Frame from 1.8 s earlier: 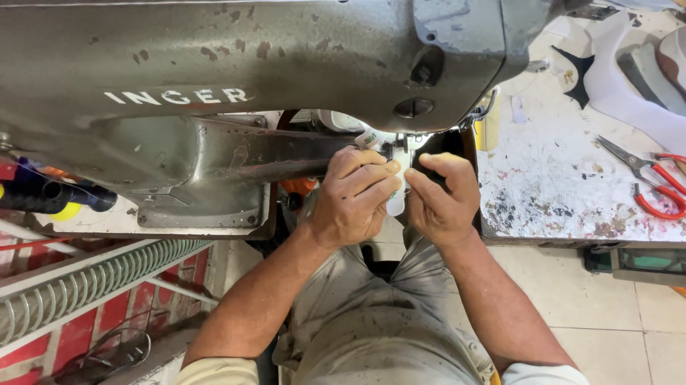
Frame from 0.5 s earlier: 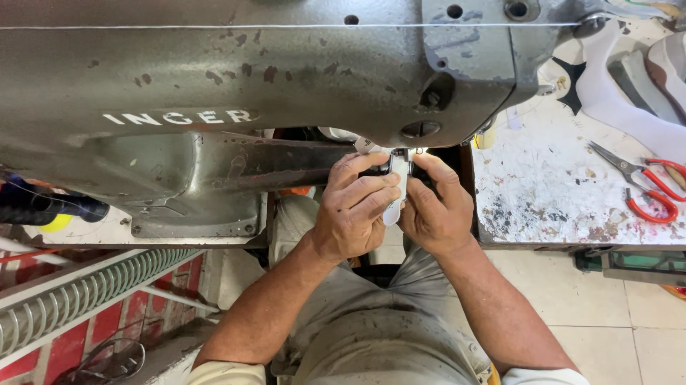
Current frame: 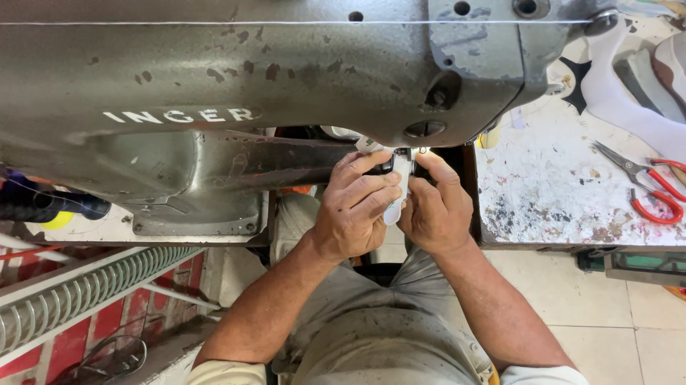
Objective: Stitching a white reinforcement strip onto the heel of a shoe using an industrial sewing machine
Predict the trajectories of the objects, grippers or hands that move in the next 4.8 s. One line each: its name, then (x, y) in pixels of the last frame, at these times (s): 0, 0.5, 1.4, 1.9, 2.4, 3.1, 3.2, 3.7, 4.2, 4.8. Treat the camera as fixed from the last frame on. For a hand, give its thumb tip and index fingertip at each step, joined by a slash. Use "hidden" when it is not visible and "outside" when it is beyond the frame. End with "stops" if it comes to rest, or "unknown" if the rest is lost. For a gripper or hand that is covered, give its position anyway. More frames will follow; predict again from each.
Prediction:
right hand: (401, 187)/(408, 180) (407, 185)/(409, 179) (411, 182)/(418, 173) (407, 188)/(408, 192) (404, 187)/(405, 187) (406, 185)/(405, 188) (405, 186)/(405, 188) (408, 183)/(409, 184) (420, 171)/(438, 158) (436, 159)/(450, 156)

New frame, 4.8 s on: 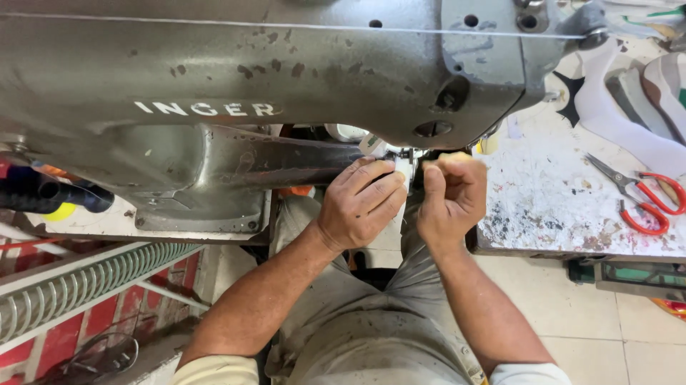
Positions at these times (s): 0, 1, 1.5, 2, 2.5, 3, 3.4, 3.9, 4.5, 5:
left hand: (406, 195)/(410, 186) (404, 197)/(409, 193) (405, 198)/(410, 193) (396, 201)/(408, 195) (398, 198)/(399, 201) stops
right hand: (435, 164)/(448, 161) (417, 149)/(427, 136) (414, 147)/(426, 134) (406, 195)/(420, 187) (409, 190)/(422, 184) (406, 193)/(420, 186) (411, 196)/(424, 187) (411, 196)/(431, 182) (407, 196)/(426, 182) (411, 191)/(424, 181)

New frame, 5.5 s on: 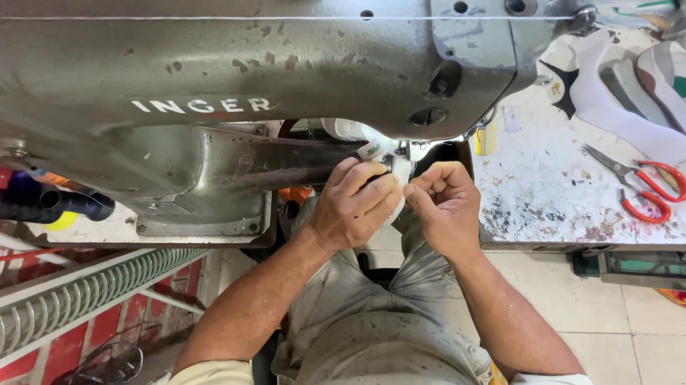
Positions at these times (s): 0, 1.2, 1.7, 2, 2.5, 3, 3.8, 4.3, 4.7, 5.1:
left hand: (397, 191)/(399, 188) (278, 209)/(274, 206) unknown
right hand: (408, 187)/(424, 176) (401, 172)/(417, 161) (402, 174)/(421, 164) (403, 171)/(421, 165) (401, 169)/(423, 164) (402, 171)/(417, 172) (405, 197)/(422, 187) (406, 194)/(428, 186) (433, 150)/(444, 139) (416, 144)/(427, 128)

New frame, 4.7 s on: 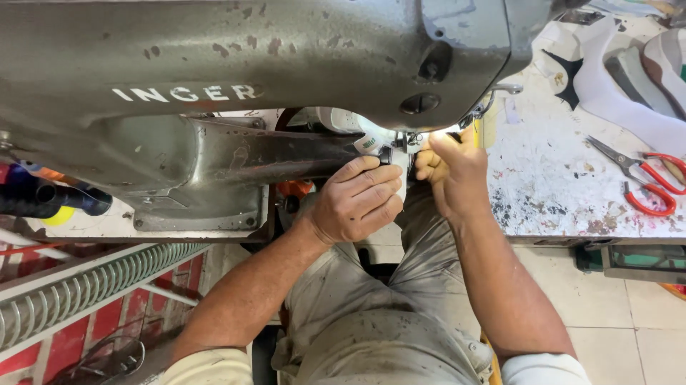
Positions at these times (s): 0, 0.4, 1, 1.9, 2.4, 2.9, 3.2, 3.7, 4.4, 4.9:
left hand: (406, 197)/(401, 200) (410, 196)/(400, 199) (410, 193)/(400, 196) (403, 174)/(401, 183) (403, 180)/(404, 180) (401, 172)/(406, 174) (397, 175)/(405, 172) (393, 181)/(401, 181) (392, 181)/(404, 180) (396, 174)/(407, 171)
right hand: (430, 141)/(441, 130) (413, 136)/(424, 120) (410, 135)/(422, 117) (413, 129)/(422, 114) (413, 129)/(422, 116) (412, 123)/(418, 112) (411, 126)/(417, 114) (412, 120)/(418, 110) (417, 120)/(423, 109) (413, 117)/(417, 108)

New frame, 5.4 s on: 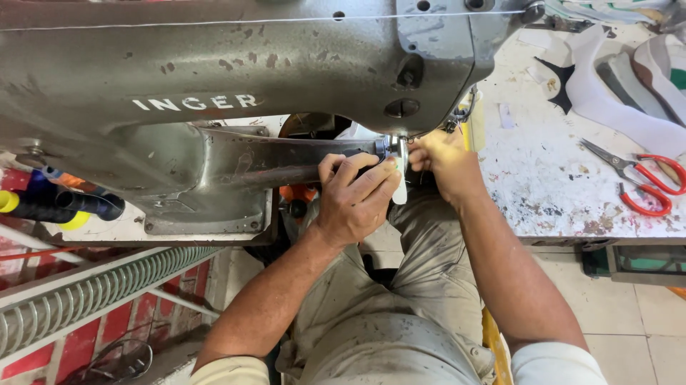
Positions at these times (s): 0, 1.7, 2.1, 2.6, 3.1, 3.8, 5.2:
white and green sneaker: (400, 160) (384, 162) (403, 142) stops
white fabric strip: (598, 105) (598, 105) (598, 105) (615, 97) outside (507, 236) (437, 260)
left hand: (390, 179)/(400, 177) outside (295, 204)/(279, 195) (403, 250)/(401, 241) (389, 266)/(389, 261) (424, 225)/(421, 204) (398, 256)/(385, 237)
right hand: (417, 140)/(412, 147) (397, 161)/(400, 136) (447, 224)/(457, 200) (590, 121)/(634, 96) outside/(673, 87) (549, 253)/(550, 253) (506, 303)/(508, 278)

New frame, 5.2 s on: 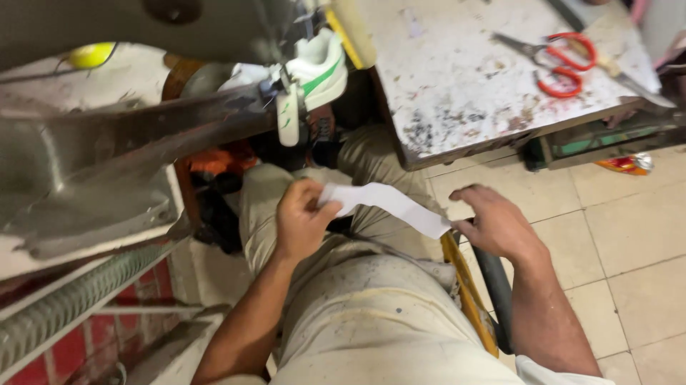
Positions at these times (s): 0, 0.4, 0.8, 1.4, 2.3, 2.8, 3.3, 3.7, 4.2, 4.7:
white fabric strip: (384, 198) (393, 221) (387, 238) (362, 213) (347, 195) (356, 188) (329, 190) (296, 199) (286, 195) (287, 193)
left hand: (342, 205)/(325, 189) (365, 189)/(366, 177) (370, 197)/(371, 184) (348, 183)/(341, 179) (343, 190)/(327, 194) (352, 197)/(326, 191) (332, 197)/(316, 198) (299, 180)/(287, 168) (292, 161)/(277, 147) (289, 161)/(270, 135)
right hand: (456, 222)/(454, 197) (380, 202)/(380, 183) (383, 205)/(383, 209) (373, 229)/(377, 232) (351, 186)/(354, 185) (357, 183)/(379, 155) (333, 185)/(346, 150) (301, 161)/(316, 132) (399, 129)/(409, 124) (307, 160)/(312, 139)

